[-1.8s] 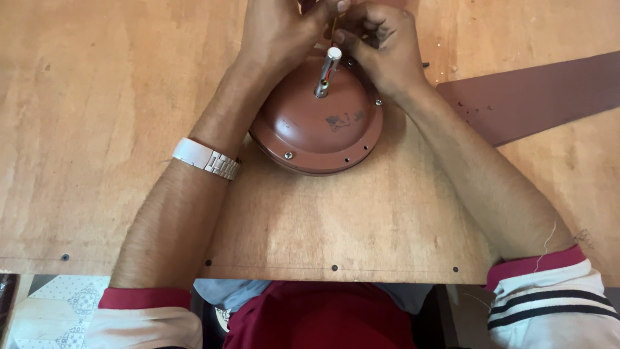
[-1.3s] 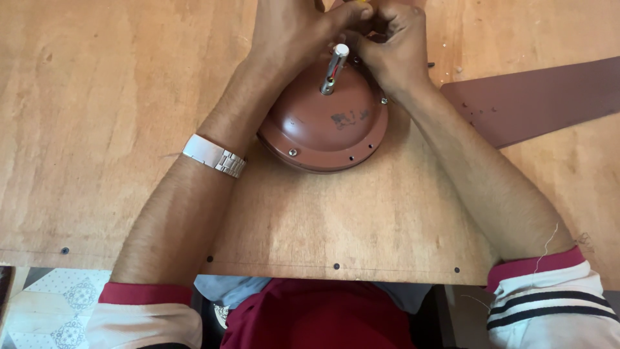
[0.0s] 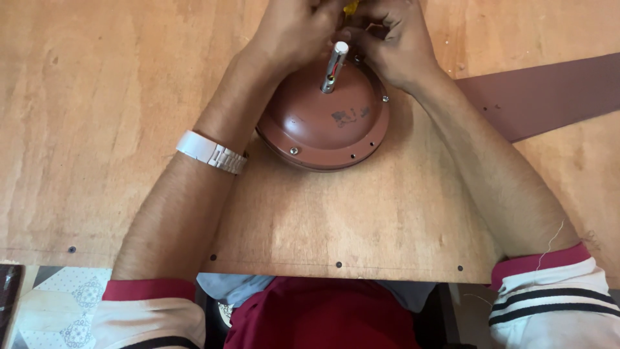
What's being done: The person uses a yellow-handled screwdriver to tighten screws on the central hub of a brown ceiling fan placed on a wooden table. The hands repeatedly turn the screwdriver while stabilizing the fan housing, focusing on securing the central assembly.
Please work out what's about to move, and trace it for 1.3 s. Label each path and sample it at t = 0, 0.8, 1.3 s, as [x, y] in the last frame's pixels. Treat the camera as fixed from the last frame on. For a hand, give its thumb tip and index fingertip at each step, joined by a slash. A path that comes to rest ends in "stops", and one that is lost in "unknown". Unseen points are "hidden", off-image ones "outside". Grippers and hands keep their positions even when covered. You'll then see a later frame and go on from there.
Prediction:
left hand: outside/[339, 14] outside outside
right hand: [339, 32]/[341, 33] [344, 32]/[338, 31] [350, 23]/[346, 29]

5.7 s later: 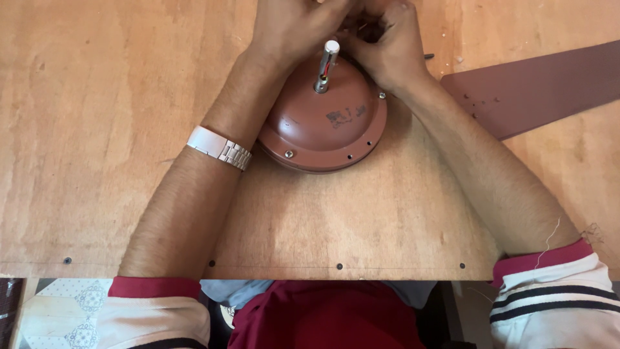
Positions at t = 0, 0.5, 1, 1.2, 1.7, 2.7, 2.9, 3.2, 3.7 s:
left hand: outside/[337, 4] outside/[340, 1] outside outside/[340, 3] outside/[324, 2] unknown
right hand: [333, 32]/[337, 25] [333, 32]/[337, 22] [339, 31]/[336, 17] [336, 32]/[335, 17] [342, 23]/[331, 15] [333, 32]/[337, 11] [334, 32]/[338, 12] [333, 32]/[335, 19] [342, 22]/[338, 25]

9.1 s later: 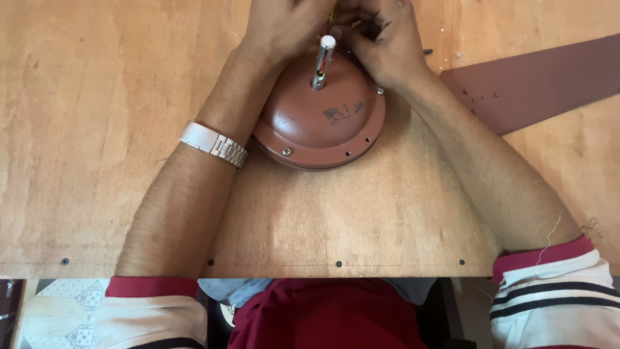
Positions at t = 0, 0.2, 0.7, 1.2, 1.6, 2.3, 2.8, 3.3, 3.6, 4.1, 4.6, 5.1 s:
yellow-handled screwdriver: [332, 15] [333, 18] [332, 15] [335, 15] hidden hidden hidden [330, 18] outside outside outside outside
right hand: [340, 26]/[332, 16] [341, 25]/[330, 15] [338, 26]/[331, 14] [340, 26]/[335, 9] [335, 29]/[335, 16] [335, 27]/[337, 16] [345, 31]/[335, 23] [363, 8]/[366, 8] outside outside outside outside

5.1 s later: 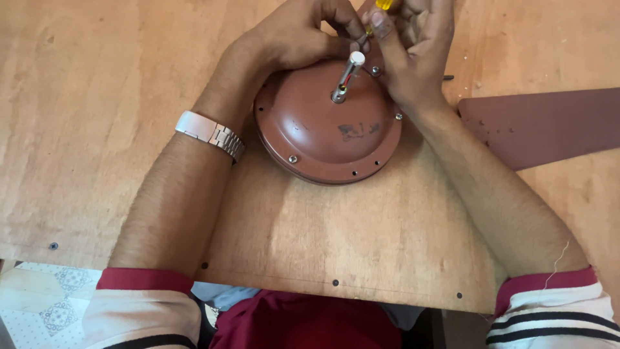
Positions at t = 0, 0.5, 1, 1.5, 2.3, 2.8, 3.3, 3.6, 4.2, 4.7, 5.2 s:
yellow-handled screwdriver: [380, 12] [367, 10] [375, 10] [371, 7] [381, 8] [380, 12] [376, 15] [372, 9] stops
right hand: [373, 14]/outside [362, 23]/outside [361, 27]/outside [372, 19]/outside [375, 15]/[371, 18] [370, 19]/[378, 18] [367, 23]/[370, 22] [371, 15]/[371, 11] [371, 19]/[373, 17] [368, 20]/[373, 12] [369, 21]/[376, 12]

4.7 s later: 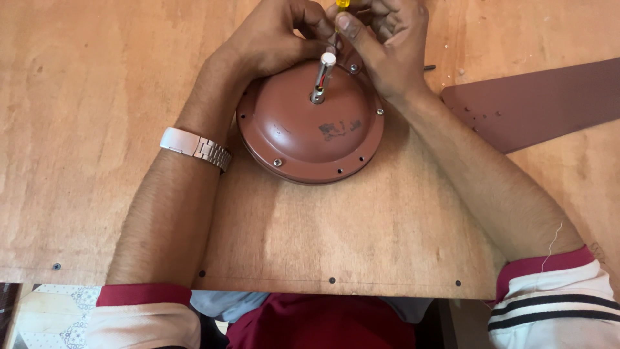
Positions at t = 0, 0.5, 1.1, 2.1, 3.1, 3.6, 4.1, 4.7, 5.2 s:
right hand: [338, 17]/[342, 9] [340, 18]/[345, 9] [339, 18]/[341, 13] [334, 23]/[341, 8] [337, 20]/[335, 13] [333, 27]/[336, 10] [336, 24]/[337, 12] [334, 25]/[337, 19] [331, 30]/[340, 23]

